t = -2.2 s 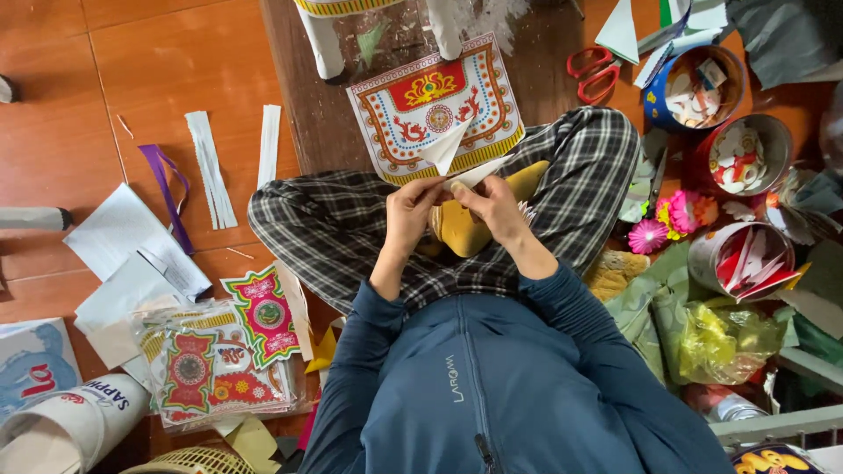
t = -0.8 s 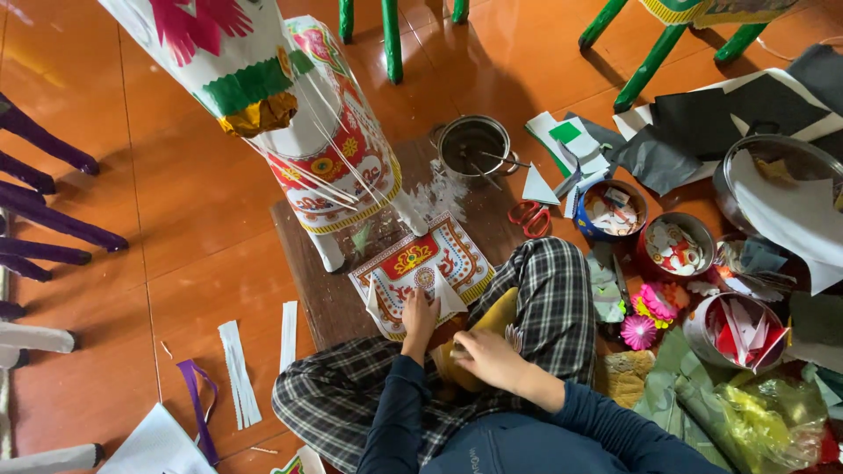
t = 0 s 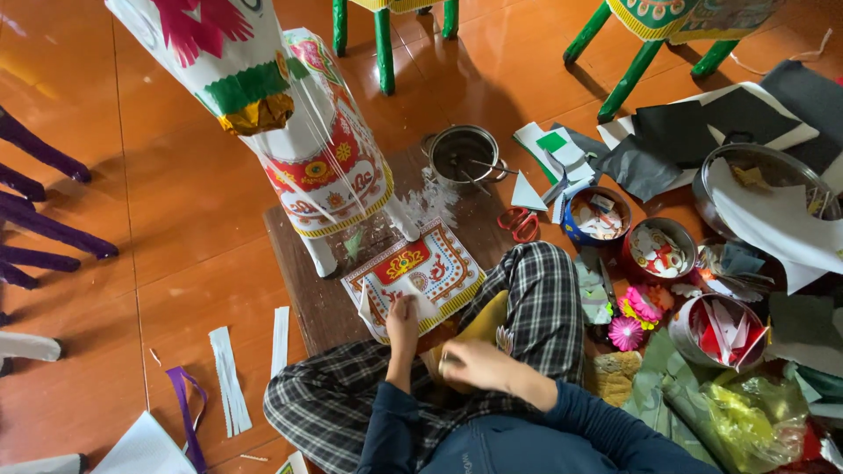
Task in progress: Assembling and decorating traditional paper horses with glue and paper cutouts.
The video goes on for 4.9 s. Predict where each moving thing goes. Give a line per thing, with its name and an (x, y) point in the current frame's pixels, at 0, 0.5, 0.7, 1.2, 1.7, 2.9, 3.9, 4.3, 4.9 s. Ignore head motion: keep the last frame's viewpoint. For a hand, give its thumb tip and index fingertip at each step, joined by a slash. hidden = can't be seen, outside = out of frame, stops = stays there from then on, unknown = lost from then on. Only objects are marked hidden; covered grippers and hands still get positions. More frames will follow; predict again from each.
white paper cone: (419, 300) (387, 309) (397, 308) (423, 322) (426, 319) (409, 336) (417, 313) (422, 315) (415, 317)
small cream stapler: (450, 362) (434, 346) (451, 326) (459, 335) (453, 344) (447, 339) (441, 331) (438, 335) (426, 341)
left hand: (412, 305)/(412, 296) (397, 311)/(388, 317) (401, 317)/(397, 315) (416, 334)/(420, 334) (409, 332)/(410, 332) (414, 337)/(407, 322) (413, 336)/(422, 333) (413, 336)/(419, 335) (400, 334)/(401, 329)
right hand: (449, 375)/(450, 361) (431, 332)/(418, 326) (430, 331)/(428, 326) (437, 318)/(440, 317) (438, 314)/(438, 313) (423, 343)/(424, 341) (417, 334)/(416, 321) (418, 339)/(415, 313) (420, 340)/(420, 324)

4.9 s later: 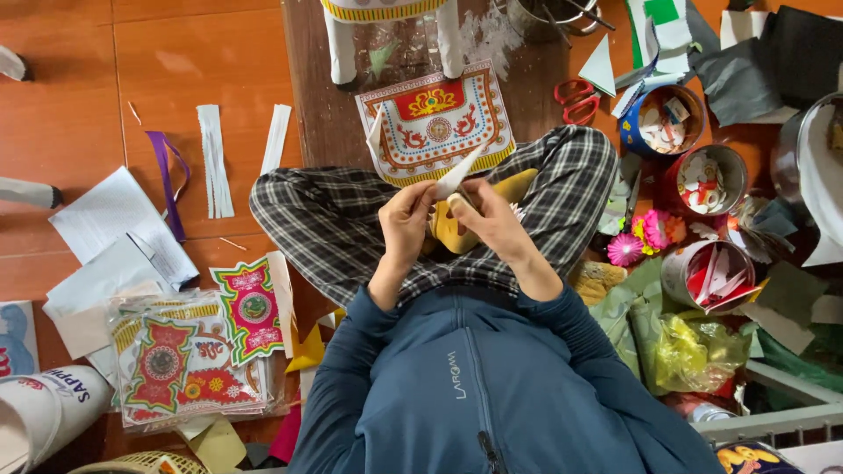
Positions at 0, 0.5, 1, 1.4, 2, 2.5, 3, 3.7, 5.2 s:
white paper cone: (454, 176) (475, 188) (446, 192) (435, 196) (429, 169) (426, 156) (430, 158) (426, 163) (454, 192)
small cream stapler: (457, 207) (463, 205) (469, 203) (444, 203) (490, 142) (517, 81) (520, 112) stops
glue applicator stick: (558, 26) (558, 26) (558, 26) (558, 26) (558, 26) (558, 26) (562, 9) (585, 28) hidden
left hand: (432, 191)/(434, 185) (438, 198)/(444, 188) (423, 194)/(425, 191) (430, 202)/(427, 183) (413, 178)/(417, 175) (418, 168)/(422, 163) (420, 169)/(424, 164) (419, 171)/(423, 166) (446, 205)/(447, 210)
right hand: (452, 205)/(455, 186) (454, 199)/(461, 208) (447, 214)/(462, 187) (445, 196)/(438, 181) (494, 145)/(494, 128) (511, 85)/(520, 71) (573, 49)/(563, 35) (588, 77)/(587, 62) (471, 203)/(455, 202)

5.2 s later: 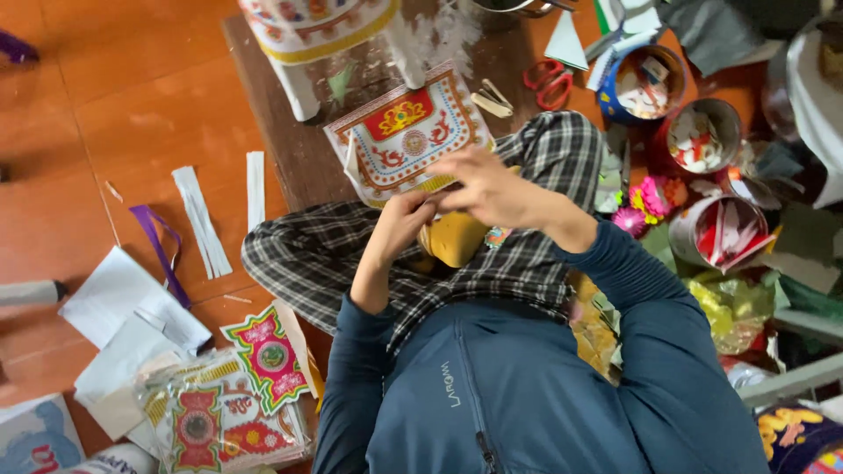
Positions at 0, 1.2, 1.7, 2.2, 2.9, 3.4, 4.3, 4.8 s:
white paper cone: (439, 195) (425, 214) (405, 214) (416, 204) (418, 206) (418, 207) (471, 197) (468, 204)
small gold foil cutout: hidden hidden hidden hidden hidden hidden (569, 166) (493, 192)
left hand: (435, 209)/(438, 213) (424, 220)/(430, 222) (402, 212)/(419, 214) (415, 204)/(430, 203) (417, 204)/(431, 206) (419, 204)/(432, 207) (471, 210)/(480, 205) (467, 212)/(483, 209)
right hand: (457, 202)/(440, 207) (515, 204)/(522, 211) (616, 194)/(623, 189) (650, 151)/(655, 150) (710, 161)/(717, 157) (714, 154)/(714, 147) (565, 179)/(566, 180) (490, 201)/(488, 193)

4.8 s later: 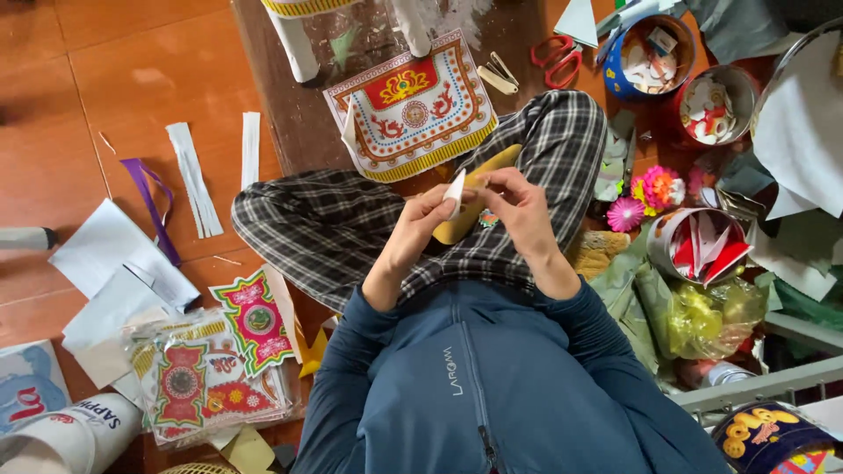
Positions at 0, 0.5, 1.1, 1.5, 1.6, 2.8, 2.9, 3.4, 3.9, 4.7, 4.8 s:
white paper cone: (454, 192) (442, 191) (460, 201) (443, 180) (446, 169) (450, 161) (451, 163) (452, 168) (451, 168) (413, 159) (413, 159)
small gold foil cutout: (482, 183) (496, 180) (488, 181) (494, 176) (489, 179) (467, 156) (466, 161) (462, 167) (454, 175) hidden hidden
left hand: (452, 201)/(470, 199) (440, 196)/(459, 191) (457, 206)/(476, 202) (443, 189)/(455, 192) (441, 187)/(449, 190) (446, 184)/(450, 185) (449, 185)/(450, 186) (447, 187)/(450, 187) (443, 189)/(448, 189) (436, 171)/(432, 170) (429, 168)/(426, 166)
right hand: (478, 192)/(477, 184) (478, 191)/(491, 171) (463, 200)/(484, 167) (476, 195)/(486, 164) (483, 189)/(485, 172) (447, 172)/(477, 134) (451, 172)/(485, 122) (452, 176)/(475, 127) (458, 172)/(481, 128) (431, 146)/(425, 131) (398, 154)/(386, 142)

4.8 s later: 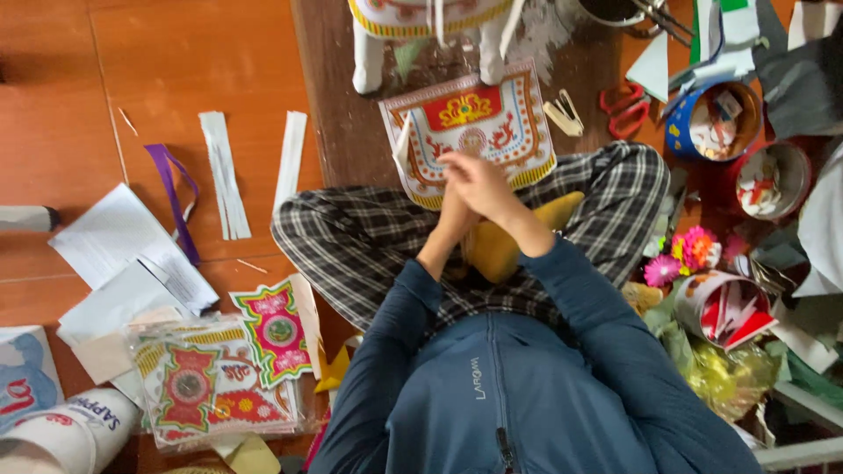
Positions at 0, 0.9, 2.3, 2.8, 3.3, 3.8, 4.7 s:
white paper cone: (402, 144) (484, 164) (471, 150) (461, 181) (460, 191) (419, 176) (426, 154)
small gold foil cutout: hidden hidden hidden hidden hidden (458, 151) (428, 152)
left hand: (472, 186)/(468, 183) (472, 157)/(480, 157) (448, 168)/(451, 179) (453, 192)/(458, 196) (447, 199)/(450, 204) (416, 183)/(424, 179) (427, 174)/(427, 161)
right hand: (448, 171)/(438, 157) (487, 181)/(473, 167) (561, 13)/outside (479, 182)/(457, 185) (482, 185)/(477, 187) (453, 164)/(452, 155) (447, 180)/(422, 163)

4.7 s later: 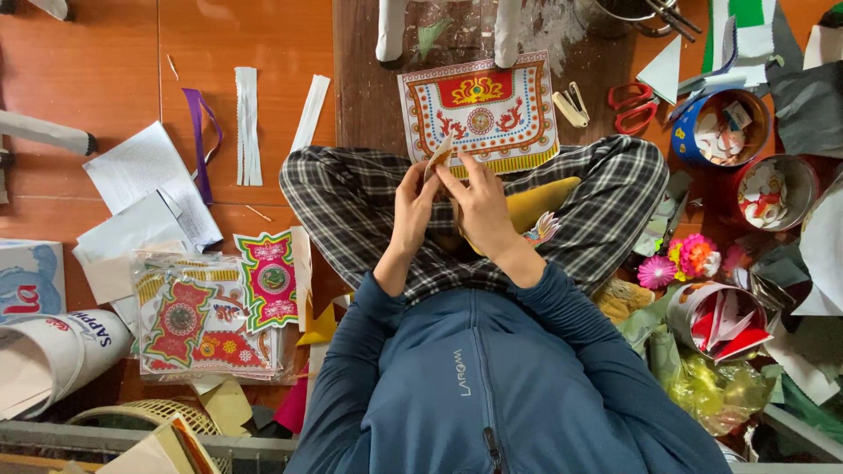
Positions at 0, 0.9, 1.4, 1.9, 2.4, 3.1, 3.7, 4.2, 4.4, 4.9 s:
white paper cone: (439, 157) (461, 174) (463, 176) (480, 180) (467, 149) (477, 136) (476, 148) (474, 148) (476, 149) (467, 142)
glue applicator stick: (669, 18) (669, 18) (669, 18) (669, 18) (669, 18) (669, 18) outside outside outside outside
small gold foil cutout: (441, 155) (462, 172) (463, 177) (485, 174) hidden hidden hidden hidden hidden hidden
left hand: (438, 176)/(440, 163) (458, 186)/(459, 186) (455, 190)/(460, 187) (468, 196)/(466, 168) (469, 167)/(478, 153) (473, 141)/(475, 135) (477, 156)/(474, 160) (480, 154)/(476, 159) (482, 153)/(478, 158) (471, 145)/(471, 150)
right hand: (456, 185)/(434, 165) (467, 175)/(493, 126) (475, 169)/(505, 118) (496, 159)/(524, 117) (484, 165)/(484, 169) (480, 163)/(466, 160) outside outside (664, 27)/outside (662, 25)/(674, 2)

